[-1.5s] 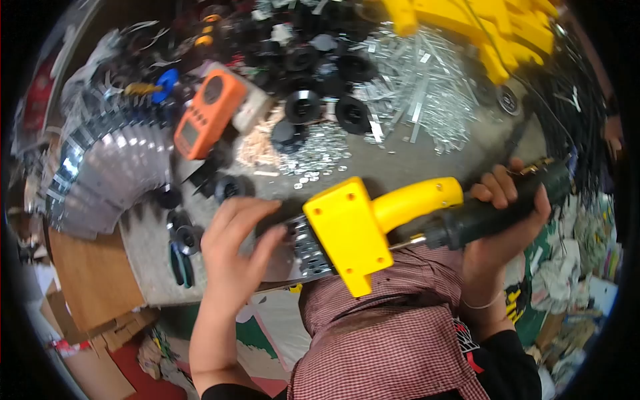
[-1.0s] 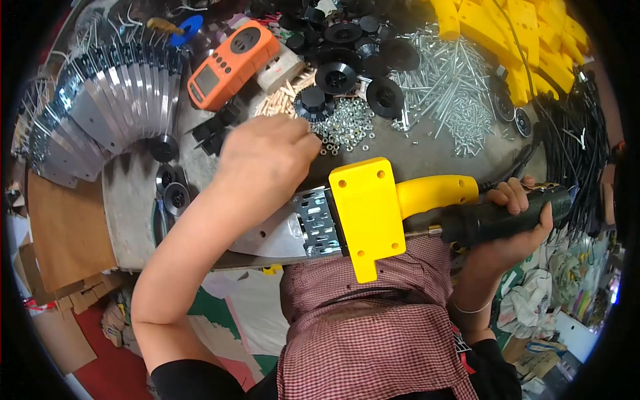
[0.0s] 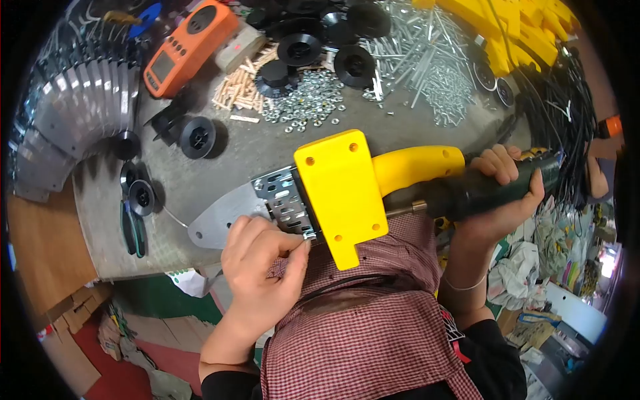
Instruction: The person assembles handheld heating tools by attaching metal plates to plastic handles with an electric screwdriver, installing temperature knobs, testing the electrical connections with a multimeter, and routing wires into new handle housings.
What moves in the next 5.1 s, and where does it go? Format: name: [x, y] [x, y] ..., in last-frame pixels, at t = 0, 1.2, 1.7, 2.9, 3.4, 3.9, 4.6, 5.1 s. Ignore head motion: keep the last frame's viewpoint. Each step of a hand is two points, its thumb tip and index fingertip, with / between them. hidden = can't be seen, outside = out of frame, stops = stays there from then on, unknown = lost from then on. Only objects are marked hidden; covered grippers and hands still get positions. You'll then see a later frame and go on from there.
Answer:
yellow heating tool with power cord: [341, 194] [339, 182] [339, 182] [339, 188] [337, 195] [325, 191] [360, 211] [230, 276]
dark green electric screwdriver: [484, 188] [497, 195] [496, 144] [478, 142] [473, 153] [559, 101] hidden hidden
left hand: [301, 245]/[296, 249] [290, 233]/[288, 215] [268, 143]/[280, 129] [278, 193]/[277, 179] [277, 194]/[268, 192] [285, 234]/[264, 170] [269, 252]/[261, 205] [224, 291]/[204, 242]
right hand: [540, 175]/[521, 159] [558, 159]/[535, 133] [558, 109]/[528, 82] [524, 86]/[497, 88] [531, 89]/[501, 83] [567, 107]/[581, 96] [549, 80]/[543, 69] unknown

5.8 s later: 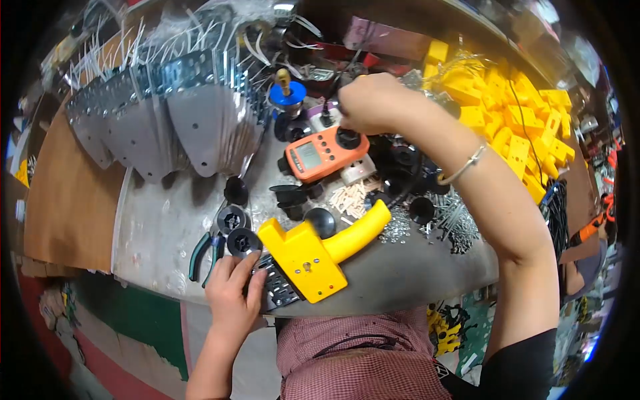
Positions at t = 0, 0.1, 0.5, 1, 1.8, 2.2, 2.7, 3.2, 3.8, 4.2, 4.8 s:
black temperature knob: [243, 243] [243, 243] [243, 243] [248, 240] [310, 283] [272, 277] [253, 272] [252, 255] [251, 261] [272, 277] [242, 261]
left hand: [261, 273]/[256, 256] [262, 272]/[256, 255] [250, 270]/[245, 253] [241, 259]/[252, 236] [294, 284]/[298, 260] [274, 287]/[271, 258] [252, 281]/[252, 254] [259, 261]/[252, 233] [250, 277]/[262, 245] [270, 286]/[293, 265] [245, 274]/[251, 241]
right hand: [359, 123]/[355, 113] [358, 124]/[355, 115] [345, 127]/[358, 124] [348, 134]/[343, 120] [339, 283]/[332, 274] [360, 262]/[354, 260] [352, 246]/[346, 232] [352, 250]/[346, 233] [351, 256]/[350, 237] stops

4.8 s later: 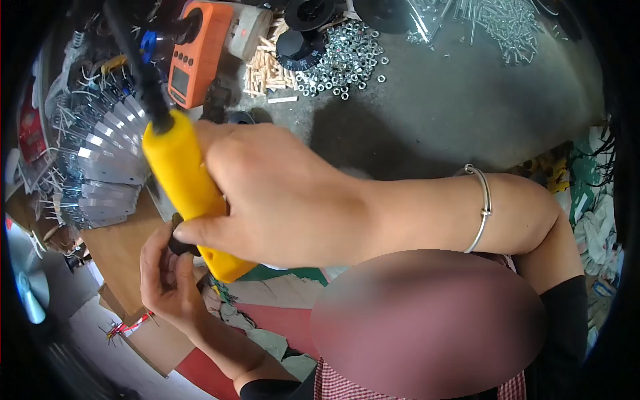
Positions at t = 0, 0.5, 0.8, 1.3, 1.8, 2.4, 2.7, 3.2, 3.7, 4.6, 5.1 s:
yellow heating tool with power cord: [202, 210] [192, 215] [194, 211] [219, 214] [229, 212] [244, 202] [264, 202] [251, 205] [214, 208] [203, 242] [198, 269]
black temperature knob: [183, 238] [179, 237] [185, 239] [209, 238] [224, 212] hidden hidden hidden hidden [228, 240] hidden
left hand: [182, 253]/[163, 229] [175, 257]/[153, 232] [181, 259]/[158, 236] [200, 257]/[179, 243] [198, 251]/[180, 236] [201, 209]/[179, 156] [207, 196]/[212, 168] [166, 179]/[197, 156] [219, 235]/[158, 200] [223, 221]/[155, 180] [179, 319]/[141, 300]
right hand: [195, 222]/[206, 177] [174, 239]/[181, 200] [178, 239]/[183, 196] [202, 233]/[196, 182] [194, 223]/[197, 180] [198, 211]/[208, 171] [207, 205]/[221, 167] [202, 190]/[222, 177] [211, 174]/[240, 140] [161, 56]/[158, 23] [122, 209]/[141, 171]

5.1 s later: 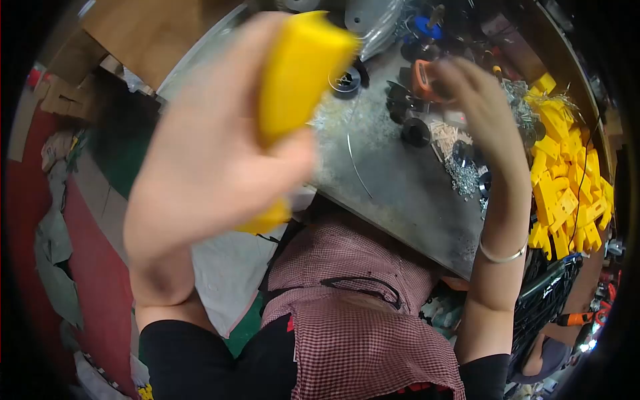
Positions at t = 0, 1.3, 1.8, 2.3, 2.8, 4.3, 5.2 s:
yellow heating tool with power cord: [285, 120] [182, 194] [121, 52] [296, 98] [297, 107] stops
left hand: [293, 122]/[291, 31] [91, 134]/[76, 88] unknown
right hand: [437, 65]/[433, 75] [284, 159]/[320, 39] outside [494, 82]/[502, 80] [474, 79]/[478, 73] [470, 80]/[472, 74] [477, 90]/[474, 76]

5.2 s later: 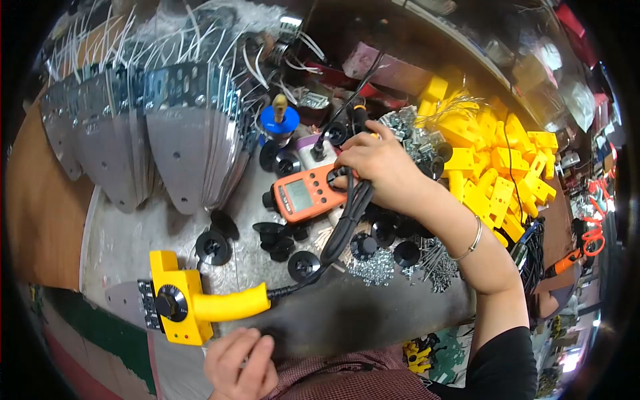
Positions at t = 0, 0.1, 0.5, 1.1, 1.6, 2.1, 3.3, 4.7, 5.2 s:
yellow heating tool with power cord: [184, 304] [184, 304] [183, 301] [183, 300] [140, 295] [185, 351] [197, 337] [205, 339] [205, 339]
black temperature knob: [170, 303] [170, 303] [168, 302] [169, 302] hidden hidden [191, 336] hidden hidden
left hand: [260, 355]/[262, 338] [261, 338]/[253, 325] [265, 327]/[250, 302] [263, 318]/[248, 284] [115, 380]/[76, 360] [169, 357]/[167, 352] [240, 361]/[232, 357] [141, 337]/[134, 333] [210, 172]/[167, 155]
right hand: [351, 179]/[343, 167] [352, 182]/[343, 167] [351, 181]/[343, 167] [344, 181]/[341, 165] [227, 279]/[229, 237] [284, 393]/[270, 353] outside/[319, 377] [362, 392]/[357, 371] [410, 370]/[408, 349]

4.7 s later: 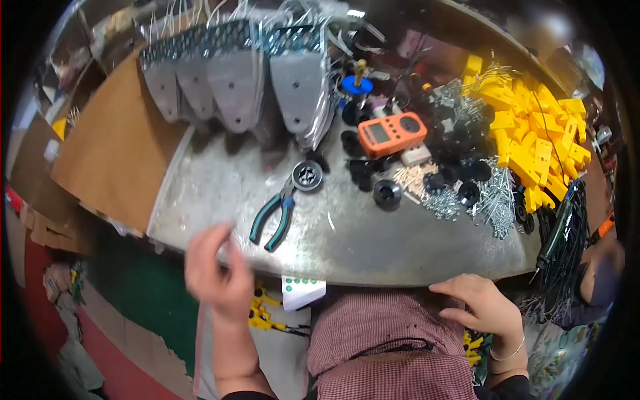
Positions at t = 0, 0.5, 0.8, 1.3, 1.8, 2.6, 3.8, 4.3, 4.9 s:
metal heating plate with white wires: hidden hidden [453, 249] [451, 260] [438, 245] [432, 247] [436, 249] [441, 242] [449, 247]
black rectangular gasket: hidden hidden hidden hidden hidden hidden [490, 98] [491, 228] [486, 251]
left hand: [229, 238]/[227, 226] [325, 92]/[297, 75] [420, 270]/[450, 240] [457, 281]/[477, 233] [458, 269]/[466, 218] [456, 270]/[466, 219] [457, 269]/[467, 220] [453, 264]/[468, 213] [449, 264]/[476, 216]
right hand: [442, 316]/[437, 288] [481, 304]/[478, 282] [510, 247]/[508, 242] [525, 198]/[524, 197] [514, 154]/[512, 152] [446, 111]/[444, 107] [500, 106]/[497, 100] [504, 238]/[499, 233] [482, 255]/[489, 251]

